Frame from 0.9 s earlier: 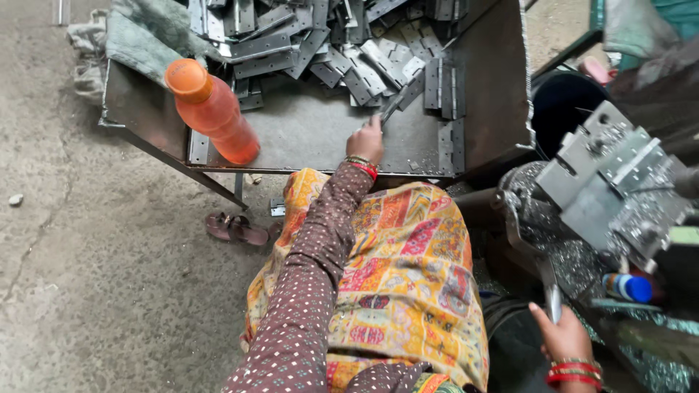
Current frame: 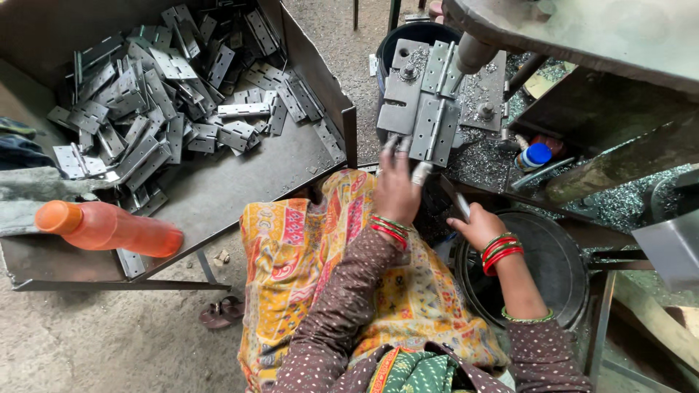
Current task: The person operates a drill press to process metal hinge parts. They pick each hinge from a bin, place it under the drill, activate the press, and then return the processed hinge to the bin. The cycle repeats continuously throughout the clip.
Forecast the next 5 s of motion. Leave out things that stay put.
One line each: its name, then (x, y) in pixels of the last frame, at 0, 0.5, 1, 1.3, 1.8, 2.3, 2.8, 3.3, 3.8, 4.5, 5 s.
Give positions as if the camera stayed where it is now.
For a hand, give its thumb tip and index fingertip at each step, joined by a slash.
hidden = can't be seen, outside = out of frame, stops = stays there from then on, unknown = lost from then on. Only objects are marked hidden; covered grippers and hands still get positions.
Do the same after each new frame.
steel hinge: (434, 131) (437, 111) (436, 108) (441, 96) (445, 83) (448, 71) (448, 69) (441, 126) (437, 101) (442, 111) (442, 108)
steel hinge: (444, 69) (446, 56) (446, 55) hidden hidden hidden hidden hidden hidden hidden hidden
metal drill press lever: (451, 193) (452, 194) (452, 202) (449, 213) (448, 211) (453, 213) (450, 216) (455, 198) (453, 198) (455, 199) (449, 213)
left hand: (424, 167)/(405, 144) (427, 142)/(425, 136) (432, 137)/(430, 130) (437, 129)/(433, 124) (440, 124)/(437, 121) (437, 109)/(436, 114) (437, 107)/(435, 110) (434, 163)/(434, 152) (459, 117)/(456, 111) (446, 139)/(434, 128) (436, 135)/(432, 128)
right hand: (448, 220)/(472, 218) (448, 218)/(470, 218) (449, 225)/(470, 225) (440, 229)/(459, 227) (442, 230)/(462, 228) (446, 232)/(461, 233) (442, 231)/(459, 230) (453, 215)/(471, 213) (453, 219)/(468, 222) (454, 220)/(472, 220) (443, 229)/(461, 226)

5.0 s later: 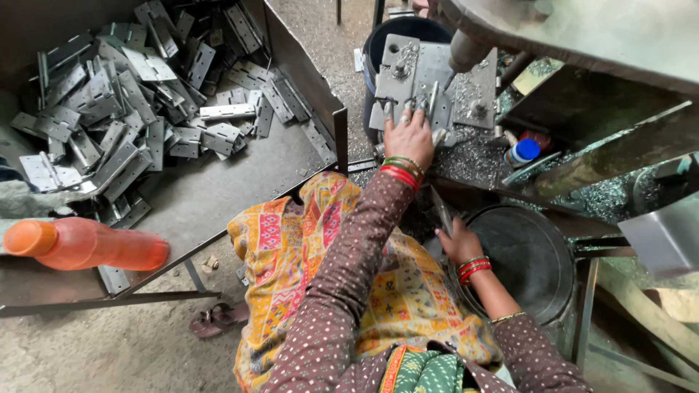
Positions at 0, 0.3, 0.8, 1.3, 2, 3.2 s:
steel hinge: (433, 106) (431, 90) (436, 78) (437, 69) (443, 67) (443, 67)
metal drill press lever: (440, 210) (444, 199) (447, 200) (449, 201) (468, 184) (479, 191)
left hand: (426, 133)/(422, 126) (428, 118)/(422, 112) (431, 118)/(428, 113) (429, 115)/(427, 112) (305, 124)/(283, 109) (280, 150)/(261, 141)
right hand: (435, 226)/(452, 222) (442, 224)/(461, 221) (444, 224)/(463, 222) (444, 224)/(464, 225) (473, 216)/(493, 224) (482, 222)/(500, 227)

